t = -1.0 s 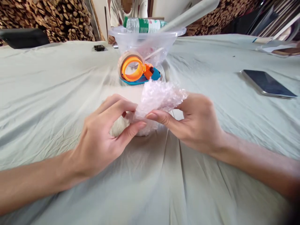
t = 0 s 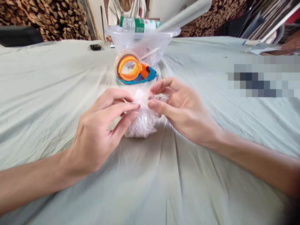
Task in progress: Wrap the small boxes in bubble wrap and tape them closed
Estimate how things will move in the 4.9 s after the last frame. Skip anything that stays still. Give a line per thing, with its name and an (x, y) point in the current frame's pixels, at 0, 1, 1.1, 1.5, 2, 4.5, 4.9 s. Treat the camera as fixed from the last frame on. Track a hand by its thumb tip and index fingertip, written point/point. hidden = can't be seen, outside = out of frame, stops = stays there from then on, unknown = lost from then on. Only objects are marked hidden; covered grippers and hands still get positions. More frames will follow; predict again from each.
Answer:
clear bubble wrap sheet: (142, 116) (137, 121) (139, 120) (138, 120) (135, 126) hidden (136, 139)
left hand: (134, 110)/(144, 108) (139, 124)/(150, 99) (144, 128)/(152, 103) (138, 131)/(148, 103) (143, 134)/(146, 118) unknown
right hand: (144, 100)/(150, 90) (146, 117)/(135, 111) (144, 119)/(136, 110) (134, 136)/(136, 108) (149, 146)/(142, 132) unknown

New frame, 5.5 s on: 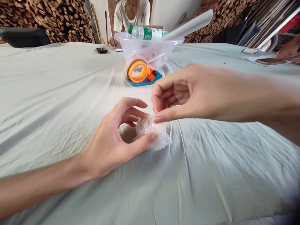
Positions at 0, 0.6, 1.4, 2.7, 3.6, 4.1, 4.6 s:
clear bubble wrap sheet: (152, 133) (153, 133) (156, 136) (158, 133) (157, 135) (160, 133) (157, 136)
left hand: (156, 132)/(147, 111) (154, 131)/(149, 116) (150, 134)/(156, 135) (154, 136)/(153, 150) (156, 137)/(153, 150) (155, 135)/(153, 147) (160, 144)/(155, 144)
right hand: (148, 117)/(159, 116) (146, 118)/(154, 117) (146, 125)/(156, 121) (142, 119)/(150, 120) (146, 118)/(161, 129) (145, 114)/(153, 126) (148, 112)/(150, 128)

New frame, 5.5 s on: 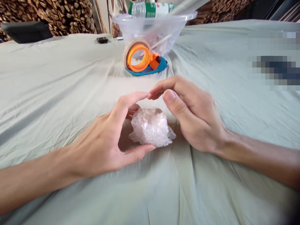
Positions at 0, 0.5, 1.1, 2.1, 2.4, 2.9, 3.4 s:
clear bubble wrap sheet: (151, 128) (134, 94) (143, 84) (146, 86) (147, 88) (147, 91) (142, 84)
left hand: (146, 141)/(153, 92) (133, 111)/(133, 82) (133, 104)/(131, 79) (134, 99)/(153, 74) (132, 97)/(157, 74) (136, 97)/(154, 73) (144, 92)/(150, 77)
right hand: (162, 85)/(150, 96) (139, 112)/(135, 83) (148, 93)/(146, 72) (153, 73)/(148, 77) (152, 74)/(155, 81) (157, 73)/(163, 79) (160, 82)/(164, 87)

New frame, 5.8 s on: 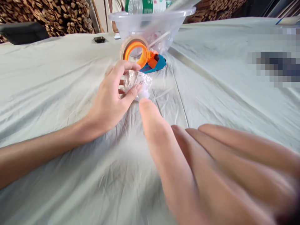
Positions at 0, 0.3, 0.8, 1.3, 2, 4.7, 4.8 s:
left hand: (140, 88)/(141, 71) (142, 88)/(142, 72) (143, 87)/(146, 73) (146, 86)/(142, 73) (136, 84)/(136, 70) (134, 76)/(133, 67) (134, 73)/(133, 66)
right hand: (167, 117)/(105, 114) (160, 108)/(123, 113) (145, 87)/(135, 70) (156, 82)/(149, 88) (155, 103)/(153, 114) (202, 111)/(201, 70) (168, 110)/(156, 79)

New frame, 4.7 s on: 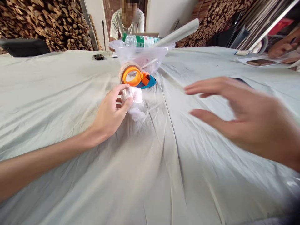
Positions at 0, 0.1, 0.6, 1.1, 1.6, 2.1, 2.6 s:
clear bubble wrap sheet: (134, 102) (135, 103) (136, 106) (141, 112) (141, 113) (141, 110) (142, 110)
small white box with red logo: (133, 98) (133, 99) (135, 102) (138, 105) (137, 108) (139, 106) (140, 107)
left hand: (131, 95)/(130, 87) (131, 92)/(130, 86) (134, 103)/(130, 86) (135, 89)/(129, 103) (132, 86)/(129, 101) (141, 99)/(134, 94) (137, 93)/(133, 98)
right hand: (180, 123)/(173, 100) (158, 122)/(147, 102) (151, 107)/(135, 101) (150, 112)/(139, 108) (152, 112)/(136, 108) (153, 110)/(136, 105) (161, 104)/(147, 100)

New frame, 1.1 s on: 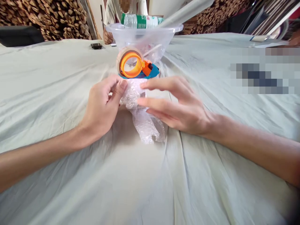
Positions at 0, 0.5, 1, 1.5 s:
left hand: (133, 80)/(127, 98) (130, 77)/(128, 95) (141, 93)/(134, 87) (136, 85)/(132, 91)
right hand: (151, 108)/(139, 103) (155, 108)/(135, 103) (155, 106)/(135, 99) (165, 99)/(148, 94)

